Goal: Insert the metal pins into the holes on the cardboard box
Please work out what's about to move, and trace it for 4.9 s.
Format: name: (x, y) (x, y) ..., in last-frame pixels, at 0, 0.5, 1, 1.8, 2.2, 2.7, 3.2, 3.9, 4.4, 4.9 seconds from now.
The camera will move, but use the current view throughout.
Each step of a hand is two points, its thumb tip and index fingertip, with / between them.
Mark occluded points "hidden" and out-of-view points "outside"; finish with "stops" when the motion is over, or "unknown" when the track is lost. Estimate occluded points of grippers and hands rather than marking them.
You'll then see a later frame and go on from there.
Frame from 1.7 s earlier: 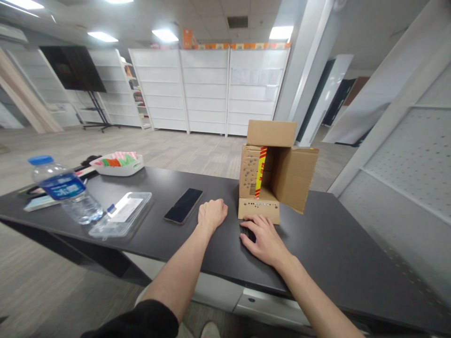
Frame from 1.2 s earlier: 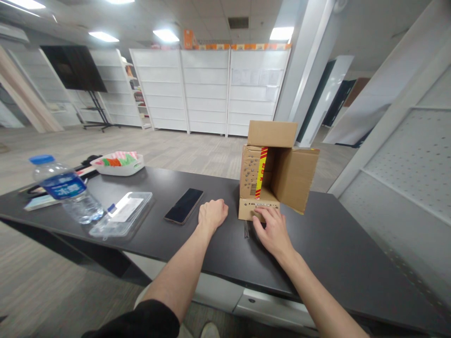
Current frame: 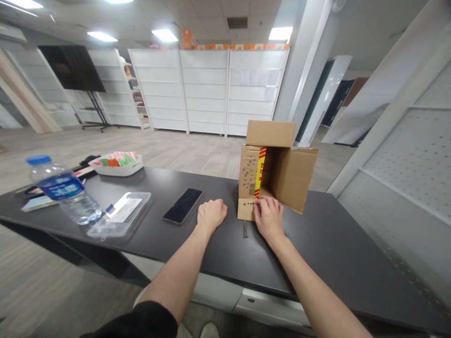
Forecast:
thin dark metal pin: hidden hidden (255, 203) (254, 204) (254, 204) (256, 207) (254, 214) (252, 227) (249, 231) (248, 230)
right hand: (257, 205)/(255, 204) (257, 204)/(255, 204) (257, 205)/(255, 205) (257, 209)/(254, 208) (256, 208)/(254, 208) (258, 211)/(258, 210) (256, 216)/(258, 217) (257, 224)/(257, 225) (258, 240)/(255, 242) (256, 240)/(252, 242)

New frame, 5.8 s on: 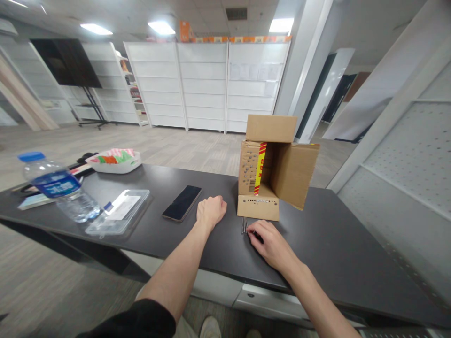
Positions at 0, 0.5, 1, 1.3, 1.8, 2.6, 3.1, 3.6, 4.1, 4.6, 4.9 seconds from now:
right hand: (252, 234)/(247, 235) (246, 236)/(243, 231) (244, 233)/(239, 227) (244, 232)/(238, 226) (244, 230)/(240, 223) (259, 204)/(256, 199) (259, 202)/(257, 202) (259, 200)/(257, 201) (259, 201)/(258, 201) (258, 203)/(255, 200) (257, 203)/(253, 200)

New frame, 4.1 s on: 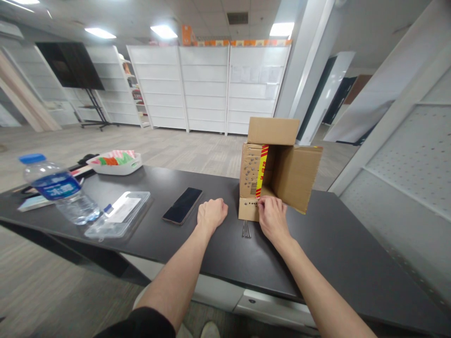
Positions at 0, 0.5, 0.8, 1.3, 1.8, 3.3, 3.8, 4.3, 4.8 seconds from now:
thin dark metal pin: (259, 202) (258, 202) (257, 202) (259, 204) (263, 203) (250, 230) stops
right hand: (261, 204)/(259, 204) (260, 206)/(257, 203) (259, 206)/(255, 203) (262, 205)/(261, 205) (266, 203)/(267, 204) (256, 238)/(252, 240) stops

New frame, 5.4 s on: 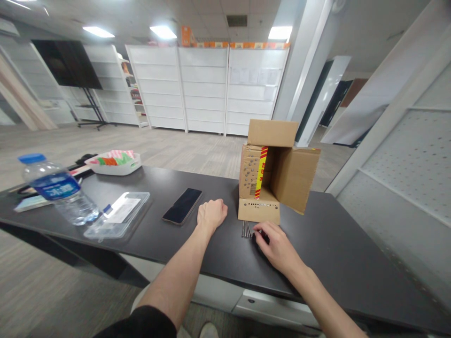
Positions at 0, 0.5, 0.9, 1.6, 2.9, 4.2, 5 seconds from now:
thin dark metal pin: hidden hidden (259, 204) (259, 203) (256, 231) (252, 231) (252, 231)
right hand: (259, 233)/(255, 234) (264, 211)/(259, 208) (263, 206)/(260, 206) (263, 204)/(261, 206) (260, 234)/(258, 236) (258, 239)/(256, 242) (259, 240)/(256, 242)

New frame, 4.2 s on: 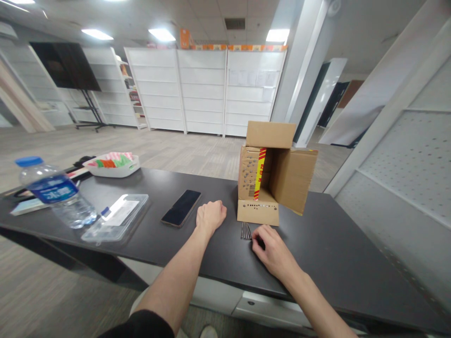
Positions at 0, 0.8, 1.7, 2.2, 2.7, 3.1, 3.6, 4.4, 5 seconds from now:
right hand: (257, 241)/(255, 243) (258, 241)/(255, 243) (257, 241)/(254, 243) (260, 233)/(258, 234) (265, 212)/(262, 209) (263, 209)/(262, 207) (262, 208)/(262, 206) (262, 207)/(263, 207) (266, 209)/(267, 208)

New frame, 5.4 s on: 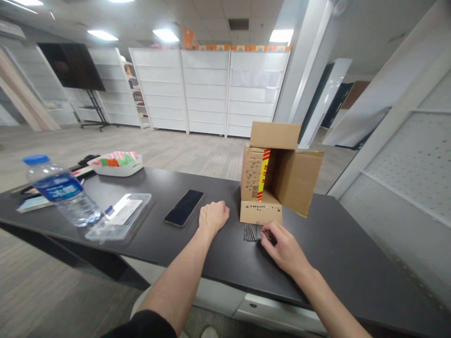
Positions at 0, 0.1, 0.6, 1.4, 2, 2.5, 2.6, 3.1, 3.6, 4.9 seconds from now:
thin dark metal pin: hidden hidden hidden hidden hidden hidden hidden (265, 208) (265, 208) (258, 235)
right hand: (265, 235)/(263, 236) (264, 237)/(262, 239) (264, 242)/(260, 242) (263, 243)/(259, 244) (263, 243)/(259, 244) (268, 226)/(266, 225) (271, 221)/(268, 218) (269, 212)/(267, 208) (268, 209)/(268, 208) (266, 244)/(264, 247)

